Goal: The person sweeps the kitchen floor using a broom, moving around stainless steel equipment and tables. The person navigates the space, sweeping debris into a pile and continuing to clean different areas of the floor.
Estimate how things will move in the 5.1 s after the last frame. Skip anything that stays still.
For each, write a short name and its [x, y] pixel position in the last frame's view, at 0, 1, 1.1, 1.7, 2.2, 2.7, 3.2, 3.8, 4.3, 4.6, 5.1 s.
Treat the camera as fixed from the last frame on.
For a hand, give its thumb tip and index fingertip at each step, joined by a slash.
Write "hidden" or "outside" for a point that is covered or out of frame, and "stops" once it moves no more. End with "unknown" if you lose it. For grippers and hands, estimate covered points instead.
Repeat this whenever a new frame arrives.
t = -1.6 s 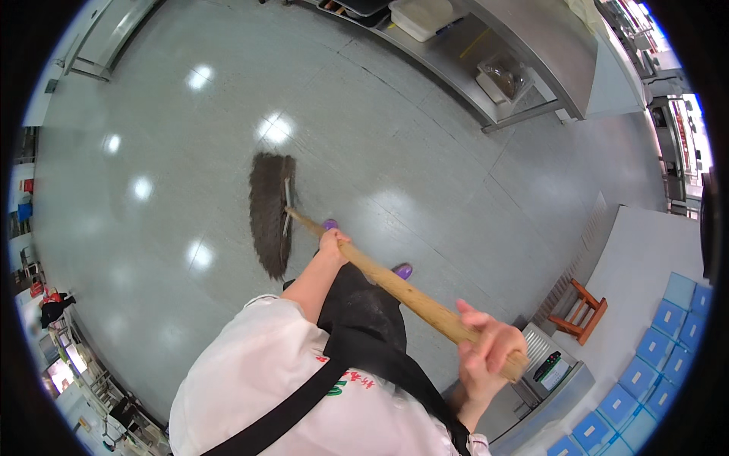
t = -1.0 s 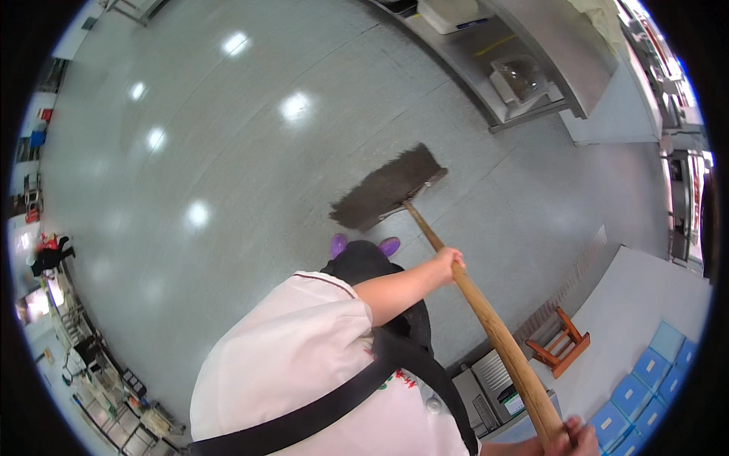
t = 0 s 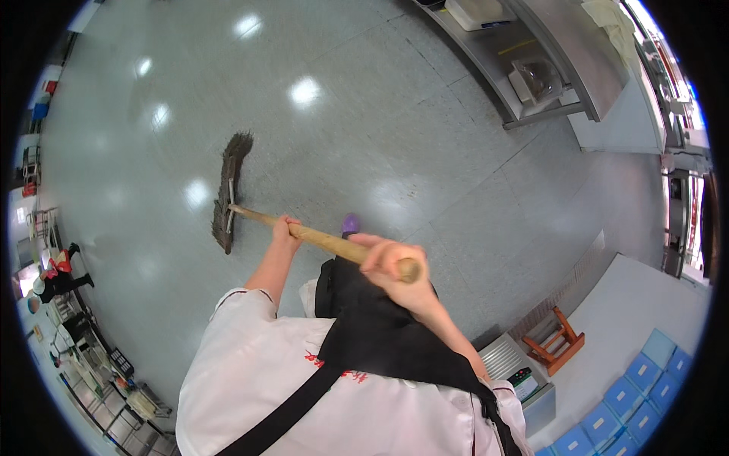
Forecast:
wide mop with wooden handle: [271, 220] [503, 276] [496, 278] [372, 310] [445, 294] [437, 273] [319, 259] [282, 272] [451, 259] [454, 254] [340, 325]
left hand: [287, 215]/[288, 221] [538, 266]/[535, 266] [539, 269]/[536, 269] [410, 272]/[414, 279] [494, 268]/[498, 271] [521, 278]/[523, 280] [392, 263]/[398, 265] [330, 259]/[337, 262] [539, 233]/[540, 231] [545, 235]/[544, 235] [382, 301]/[387, 303]
right hand: [374, 277]/[404, 281] [662, 385]/[660, 383] [663, 391]/[664, 391] [516, 333]/[531, 332] [583, 314]/[591, 311] [583, 307]/[582, 298] [471, 308]/[467, 297] [411, 311]/[400, 302] [626, 255]/[623, 249] [625, 250]/[626, 244] [476, 327]/[456, 322]

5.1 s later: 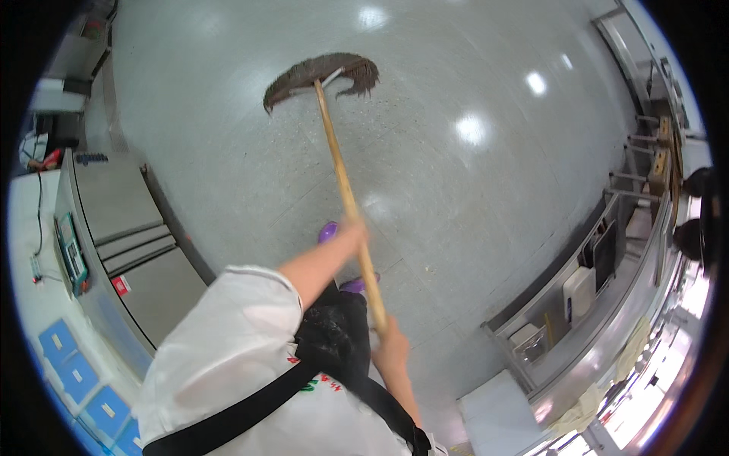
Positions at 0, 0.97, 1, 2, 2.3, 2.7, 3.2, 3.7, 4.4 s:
wide mop with wooden handle: [339, 169] [382, 353] [381, 354] [217, 246] [261, 296] [324, 359] [287, 321] [212, 299] [348, 448]
left hand: [361, 221]/[360, 227] [426, 418]/[425, 418] [426, 418]/[425, 418] [254, 269]/[254, 270] [310, 328]/[311, 329] [391, 412]/[392, 411] [348, 380]/[349, 381] [243, 301]/[242, 305] [356, 411]/[352, 412]
right hand: [378, 347]/[383, 322] outside outside [261, 374]/[260, 363] [330, 426]/[328, 417] outside [385, 450]/[381, 444] [268, 398]/[265, 384] outside

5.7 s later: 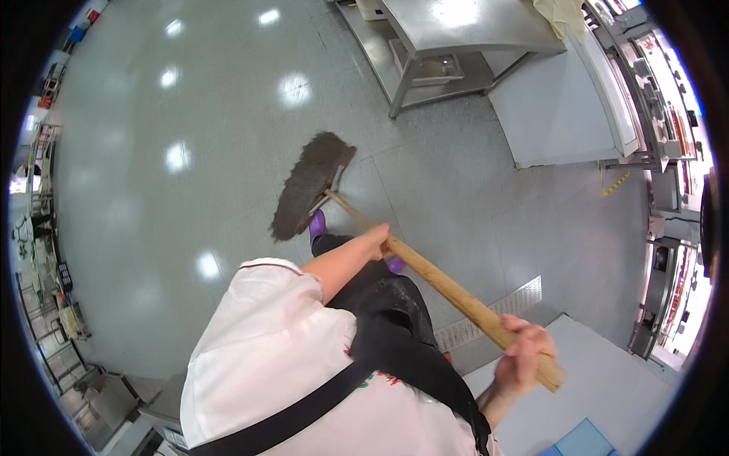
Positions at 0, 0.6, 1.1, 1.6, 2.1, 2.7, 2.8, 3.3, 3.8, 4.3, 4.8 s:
wide mop with wooden handle: [360, 220] [466, 292] [474, 278] [365, 204] [480, 256] [518, 265] [510, 248] [443, 167] [519, 244] [569, 208] [584, 137]
left hand: [388, 226]/[391, 233] [472, 287]/[465, 291] [422, 237]/[414, 244] [356, 203]/[357, 210] [452, 248]/[453, 252] [470, 243]/[466, 253] [456, 225]/[452, 237] [414, 175]/[415, 180] [485, 232]/[485, 234] [519, 203]/[520, 208] [543, 150]/[544, 153]
right hand: [528, 345]/[520, 351] outside outside [489, 340]/[506, 335] [596, 338]/[603, 341] [639, 359]/[639, 353] [636, 353]/[635, 347] [555, 274]/[561, 280] [608, 310]/[610, 315] [645, 242]/[642, 249] [657, 194]/[656, 199]

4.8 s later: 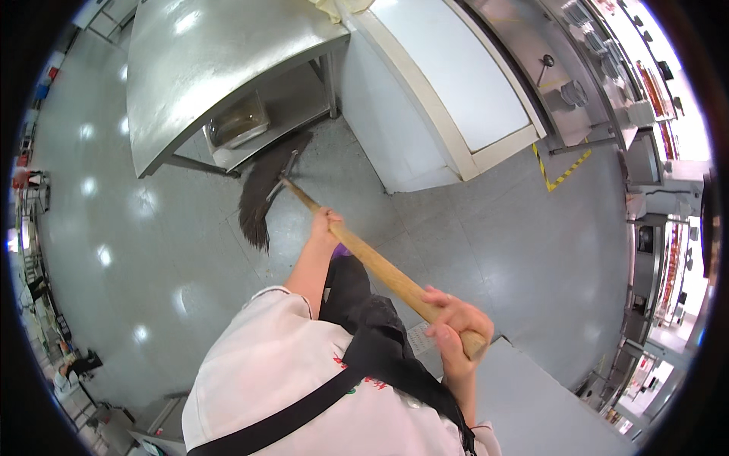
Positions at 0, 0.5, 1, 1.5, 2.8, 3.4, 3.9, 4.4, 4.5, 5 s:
wide mop with wooden handle: [310, 203] [380, 275] [381, 351] [298, 336] [440, 319] [262, 395] [285, 386] [404, 344] [411, 336] [394, 321]
left hand: [328, 206]/[326, 212] [410, 266]/[412, 269] [417, 317]/[416, 319] [306, 294]/[309, 296] [483, 307]/[482, 311] [271, 356]/[275, 357] [314, 354]/[321, 352] [467, 309]/[467, 306] [472, 299]/[471, 298] [467, 313]/[465, 313]
right hand: [442, 329]/[444, 337] [545, 410]/[536, 415] outside [446, 406]/[445, 403] unknown

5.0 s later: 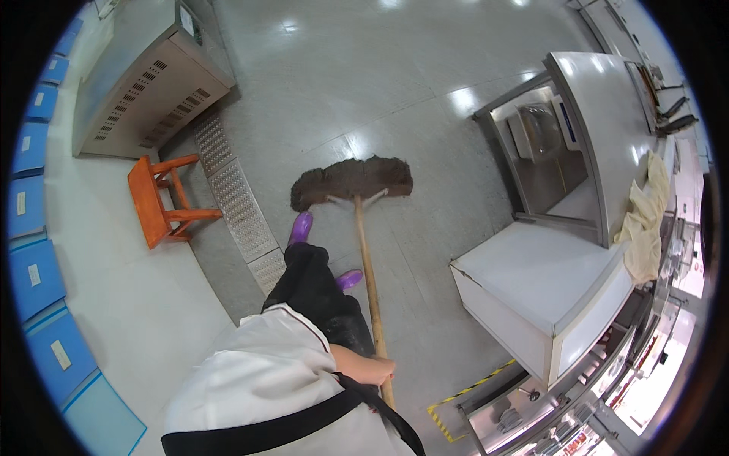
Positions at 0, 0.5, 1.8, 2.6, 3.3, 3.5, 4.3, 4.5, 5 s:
wide mop with wooden handle: [371, 287] [328, 117] [335, 198] [327, 146] [360, 318] [337, 277] [291, 260] [330, 325] [373, 425]
left hand: [391, 366]/[387, 363] [350, 195]/[348, 199] [349, 295]/[348, 295] [344, 205]/[341, 214] [388, 394]/[384, 392] [368, 343]/[365, 342] [311, 278]/[312, 283] [349, 338]/[348, 343] [373, 414]/[370, 414]
right hand: [402, 445]/[408, 444] [357, 341]/[360, 336] [354, 389]/[354, 387] [347, 310]/[348, 294] outside outside/[398, 453] [338, 395]/[340, 390] [370, 455]/[373, 450] outside

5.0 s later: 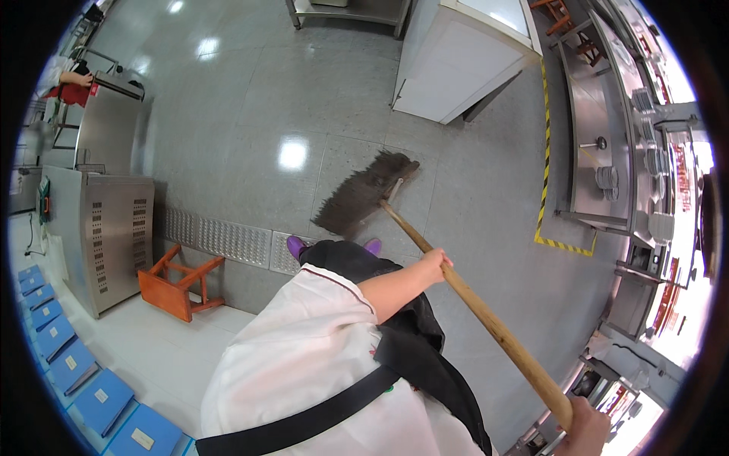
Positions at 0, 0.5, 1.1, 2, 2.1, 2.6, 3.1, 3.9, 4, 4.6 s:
wide mop with wooden handle: [416, 237] [378, 257] [306, 229] [334, 26] [346, 9] [364, 33] [356, 98] [331, 25] [326, 29] [328, 82]
left hand: [445, 254]/[441, 255] [400, 256]/[393, 261] [315, 216]/[318, 224] [341, 76]/[333, 80] [349, 60]/[342, 63] [374, 75]/[374, 79] [379, 153]/[378, 162] [347, 72]/[339, 75] [345, 74]/[337, 75] [389, 135]/[385, 141]
right hand: [576, 427]/[576, 395] [566, 435]/[575, 419] [440, 317]/[445, 303] outside/[474, 10] [464, 5]/[469, 13] [407, 95]/[416, 90] [414, 258]/[413, 235] [337, 95]/[339, 81] [339, 104]/[344, 91] [331, 159]/[337, 148]

